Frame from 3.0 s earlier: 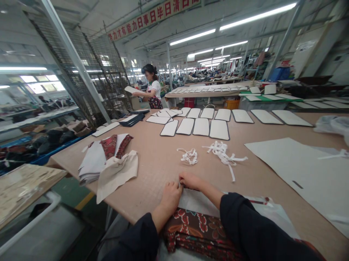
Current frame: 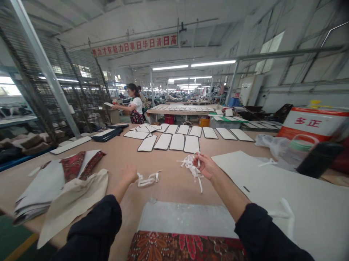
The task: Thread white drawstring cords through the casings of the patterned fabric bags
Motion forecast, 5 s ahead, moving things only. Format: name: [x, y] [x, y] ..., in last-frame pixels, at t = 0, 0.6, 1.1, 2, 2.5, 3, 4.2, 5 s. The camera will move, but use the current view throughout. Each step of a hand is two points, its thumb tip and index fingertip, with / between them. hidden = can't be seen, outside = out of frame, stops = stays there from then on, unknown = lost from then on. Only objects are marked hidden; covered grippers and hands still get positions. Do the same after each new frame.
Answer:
white tape strip: [198, 162] [173, 184] [173, 194] [177, 205] [172, 185] [186, 197] [186, 208] [186, 206]
left hand: [138, 174]/[139, 167] [166, 176]/[165, 178] [175, 198]/[176, 199] [155, 204]/[153, 204] [155, 185]/[154, 185] [177, 208]/[179, 212] [153, 207]/[155, 205] [159, 207]/[159, 210]
right hand: [198, 156]/[200, 155] [182, 185]/[184, 190] [176, 192]/[179, 198] [193, 205]/[197, 210] [181, 196]/[182, 197] [197, 184]/[199, 182] [213, 209]/[213, 210] [215, 208]/[214, 210]

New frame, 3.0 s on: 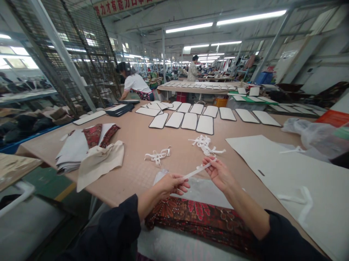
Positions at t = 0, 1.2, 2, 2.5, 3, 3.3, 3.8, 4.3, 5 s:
patterned fabric panel with white backing: [199, 192] [199, 192] [199, 192] [199, 192] [199, 192] [199, 192] [199, 192] [199, 192] [200, 182]
white tape strip: [196, 171] [194, 180] [194, 178] [194, 178] [197, 178] [197, 177] [193, 177] [198, 178] [194, 175]
left hand: [188, 180]/[188, 183] [163, 176]/[165, 175] [168, 177]/[168, 178] [176, 177]/[178, 175] [199, 185]/[202, 183] [199, 185]/[202, 184] [200, 185]/[203, 184] [166, 176]/[167, 180] [236, 182]/[233, 183]
right hand: [209, 161]/[211, 160] [221, 184]/[220, 185] [222, 184]/[221, 185] [222, 184]/[221, 184] [239, 185]/[236, 184] [239, 185]/[237, 184] [228, 184]/[223, 182] [245, 191]/[240, 191] [241, 183]/[241, 177]

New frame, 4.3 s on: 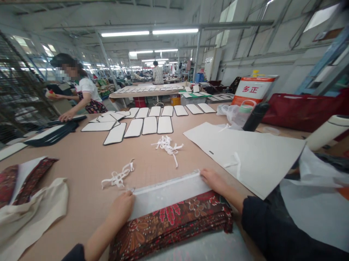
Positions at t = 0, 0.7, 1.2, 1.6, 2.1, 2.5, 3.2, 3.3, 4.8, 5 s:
patterned fabric panel with white backing: [168, 196] [181, 185] [183, 184] [181, 184] [178, 185] [176, 187] [188, 188] [178, 191] [136, 218] [142, 213]
left hand: [130, 201]/[133, 204] [196, 173]/[194, 175] [195, 174]/[196, 174] [195, 175]/[196, 173] [195, 176]/[197, 173] [192, 175]/[193, 174] [178, 182]/[179, 184] [166, 187]/[168, 189] [137, 203]/[137, 203] [134, 205]/[134, 205]
right hand: [204, 177]/[201, 179] [200, 171]/[198, 167] [198, 170]/[198, 171] [198, 168]/[198, 170] [199, 167]/[197, 167] [197, 169]/[194, 169] [197, 179]/[193, 180] [197, 179]/[193, 181] [152, 200]/[151, 200] [180, 190]/[177, 191]

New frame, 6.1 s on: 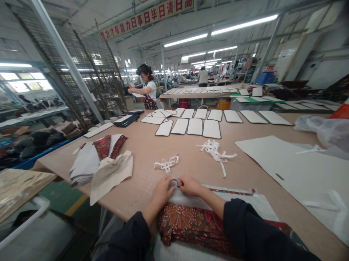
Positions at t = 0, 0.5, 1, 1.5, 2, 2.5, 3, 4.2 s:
patterned fabric panel with white backing: [204, 201] [204, 201] [199, 199] [199, 198] [198, 199] [208, 197] [217, 201] [216, 198]
left hand: [173, 188]/[175, 181] [175, 184]/[175, 184] [174, 185]/[174, 183] [175, 186]/[177, 183] [175, 186]/[177, 186] [176, 183]/[178, 184] [189, 189]/[191, 188] [199, 191]/[198, 191]
right hand: [183, 188]/[181, 189] [182, 183]/[178, 179] [179, 181]/[175, 182] [178, 181]/[175, 182] [177, 177]/[176, 178] [213, 194]/[212, 195] [243, 207]/[239, 203] [231, 196]/[225, 190]

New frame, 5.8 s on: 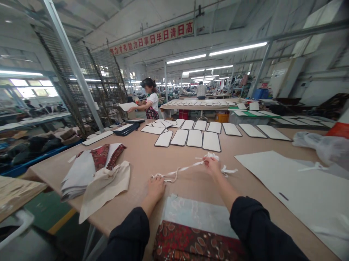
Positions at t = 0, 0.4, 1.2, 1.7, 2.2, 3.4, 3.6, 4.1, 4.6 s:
white tape strip: hidden [216, 160] [195, 173] [211, 171] [213, 194] [201, 204] [200, 204] [205, 203] [202, 201]
left hand: [165, 184]/[165, 179] [173, 174]/[172, 171] [171, 164]/[169, 166] [177, 177]/[176, 179] [194, 184]/[195, 184] [173, 201]/[174, 203] [174, 200]/[174, 199] [181, 205]/[188, 199] [216, 213]/[217, 213]

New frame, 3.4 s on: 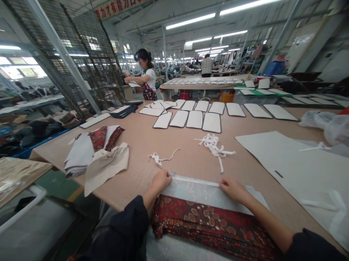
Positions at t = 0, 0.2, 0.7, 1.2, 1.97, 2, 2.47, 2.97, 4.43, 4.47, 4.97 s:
patterned fabric panel with white backing: [200, 194] [200, 194] [200, 194] [200, 194] [200, 194] [200, 194] [200, 194] [200, 194] [219, 186] stops
white tape strip: [195, 181] [195, 181] [199, 180] [196, 179] [209, 179] [209, 179] [206, 179] stops
left hand: [169, 178]/[170, 180] [170, 178]/[170, 177] [176, 182]/[183, 177] [209, 189]/[210, 189] [209, 188]/[216, 184] [209, 188]/[216, 184] [211, 189]/[216, 185] [168, 181]/[174, 180] [248, 187]/[247, 187] stops
right hand: [222, 185]/[222, 189] [222, 185]/[223, 189] [222, 184]/[222, 186] [227, 184]/[227, 185] [252, 187]/[249, 186] [252, 187]/[249, 186] [233, 189]/[226, 186] [257, 197]/[247, 193] [250, 180]/[251, 184] stops

